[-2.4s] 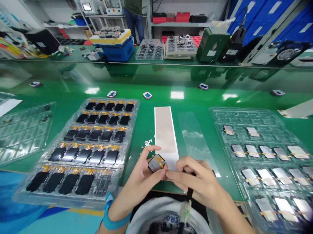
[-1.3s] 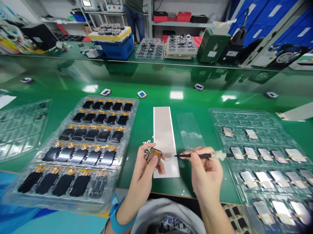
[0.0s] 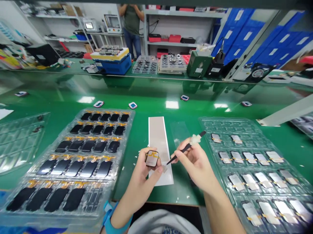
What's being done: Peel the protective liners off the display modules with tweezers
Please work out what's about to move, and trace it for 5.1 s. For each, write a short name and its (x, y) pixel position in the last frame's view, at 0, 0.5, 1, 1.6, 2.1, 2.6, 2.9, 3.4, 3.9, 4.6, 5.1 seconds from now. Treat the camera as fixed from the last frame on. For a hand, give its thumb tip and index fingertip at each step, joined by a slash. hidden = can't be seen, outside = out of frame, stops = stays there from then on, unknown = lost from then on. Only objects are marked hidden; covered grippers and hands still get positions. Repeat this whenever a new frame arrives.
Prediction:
black tweezers with taped handle: (186, 148) (202, 157) (199, 152) (192, 157) (192, 157) (192, 157) (196, 162) (194, 163) (174, 179) (162, 187) (157, 167)
display module with orange flex cable: (152, 159) (148, 150) (155, 152) (161, 159) (161, 158) (158, 158) (127, 183) (92, 202) stops
display module with orange flex cable: (74, 199) (74, 199) (74, 199) (74, 199) (74, 199) (74, 199) (74, 199) (74, 200) (110, 192) (142, 172) (141, 172)
left hand: (162, 162)/(158, 152) (160, 148)/(147, 141) (160, 147)/(156, 146) (158, 150)/(160, 155) (158, 150)/(160, 155) (163, 150)/(157, 156) (124, 177)/(125, 179) (82, 191)/(78, 190) (106, 178)/(116, 185) (151, 167)/(152, 172) (149, 166)/(150, 171)
right hand: (176, 151)/(180, 151) (188, 153)/(194, 155) (191, 149)/(194, 150) (182, 154)/(186, 155) (181, 153)/(185, 155) (184, 153)/(187, 155) (187, 156)/(195, 158) (180, 159)/(190, 160) (158, 173)/(154, 174) (158, 172)/(148, 167) (155, 160)/(152, 164)

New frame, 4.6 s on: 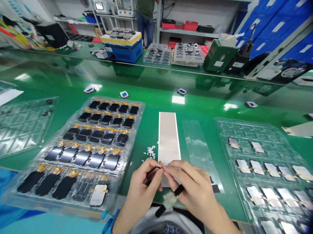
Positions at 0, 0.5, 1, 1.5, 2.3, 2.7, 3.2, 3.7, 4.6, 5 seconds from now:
black tweezers with taped handle: (176, 193) (169, 168) (177, 158) (179, 164) (203, 156) (215, 163) (211, 171) (212, 170) (204, 174) (208, 171)
display module with orange flex cable: (154, 173) (152, 172) (150, 171) (154, 170) (174, 178) (167, 165) (170, 164) (170, 164) (82, 189) (82, 189)
left hand: (163, 168)/(163, 173) (161, 167)/(160, 172) (156, 167)/(152, 168) (157, 166)/(156, 167) (175, 179)/(183, 174) (171, 164)/(170, 165) (170, 156)/(170, 159) (169, 156)/(170, 160) (70, 182)/(70, 176) (64, 183)/(64, 185)
right hand: (171, 174)/(161, 169) (167, 160)/(164, 164) (156, 168)/(159, 173) (160, 166)/(162, 172) (190, 154)/(190, 156) (204, 158)/(206, 159) (194, 164)/(198, 166) (195, 163)/(197, 165) (189, 167)/(197, 170) (194, 167)/(198, 166)

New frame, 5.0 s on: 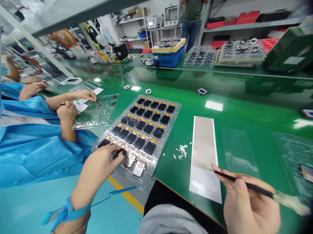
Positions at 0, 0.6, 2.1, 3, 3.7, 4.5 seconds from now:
black tweezers with taped handle: (259, 190) (219, 197) (203, 176) (217, 160) (218, 165) (250, 178)
display module with orange flex cable: (119, 154) (194, 168) (184, 162) (186, 164) (188, 163) (203, 185)
left hand: (121, 151)/(120, 153) (196, 167)/(199, 167) (190, 160)/(191, 162) (188, 160)/(183, 161) (188, 160)/(186, 161) (205, 188)/(211, 191)
right hand: (238, 178)/(244, 180) (208, 170)/(204, 166) (202, 162)/(191, 161) (195, 160)/(195, 171) (194, 160)/(196, 169) (229, 170)/(225, 171)

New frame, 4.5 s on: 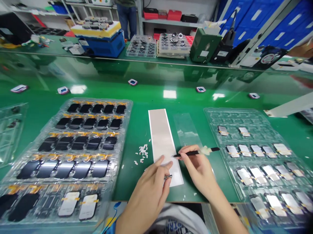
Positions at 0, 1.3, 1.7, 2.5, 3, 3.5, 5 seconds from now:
black tweezers with taped handle: (196, 153) (206, 165) (206, 163) (211, 163) (201, 167) (203, 162) (176, 175)
display module with orange flex cable: (167, 177) (163, 163) (163, 162) (156, 169) (46, 205) (45, 208) (45, 208)
display module with orange flex cable: (23, 207) (23, 207) (23, 207) (23, 207) (15, 207) (7, 207) (145, 164)
left hand: (168, 179)/(173, 180) (156, 156)/(160, 158) (160, 155)/(162, 157) (160, 164)/(154, 169) (38, 194)/(46, 193) (29, 192)/(26, 203) (149, 160)/(152, 161)
right hand: (182, 153)/(180, 154) (190, 160)/(191, 163) (188, 158)/(191, 161) (195, 156)/(199, 159) (185, 163)/(191, 163) (188, 158)/(189, 156) (159, 157)/(152, 158)

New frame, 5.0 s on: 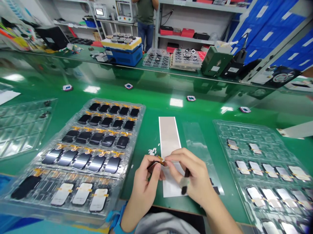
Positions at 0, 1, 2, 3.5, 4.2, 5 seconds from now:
black tweezers with taped handle: (186, 180) (185, 157) (186, 162) (199, 160) (202, 161) (217, 165)
display module with orange flex cable: (155, 166) (158, 169) (160, 167) (172, 183) (175, 184) (171, 173)
left hand: (159, 163)/(161, 164) (159, 164)/(157, 167) (160, 165)/(160, 166) (171, 186)/(177, 179) (173, 188)/(180, 178) (171, 173)/(173, 172)
right hand: (169, 161)/(163, 161) (163, 163)/(165, 169) (163, 164)/(166, 171) (185, 159)/(186, 159) (188, 160)/(190, 160) (205, 161)/(207, 163)

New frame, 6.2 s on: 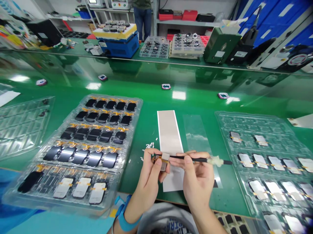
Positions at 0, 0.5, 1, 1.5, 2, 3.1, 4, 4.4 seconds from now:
black tweezers with taped handle: (201, 160) (204, 161) (185, 187) (206, 173) (204, 177) (200, 173) (201, 172) (201, 170)
display module with orange flex cable: (161, 162) (161, 163) (162, 167) (166, 168) (167, 168) (167, 167) (167, 168) (169, 166)
left hand: (160, 156)/(161, 157) (163, 159)/(159, 157) (164, 161)/(166, 162) (174, 170)/(172, 168) (174, 170)/(174, 170) (173, 169)/(173, 166) (174, 169)/(171, 167) (170, 163)/(172, 161)
right hand: (187, 154)/(191, 156) (191, 156)/(194, 157) (180, 178)/(169, 174) (182, 163)/(178, 168) (176, 169)/(177, 177) (174, 167)/(178, 172) (173, 166)/(177, 173) (182, 158)/(183, 158)

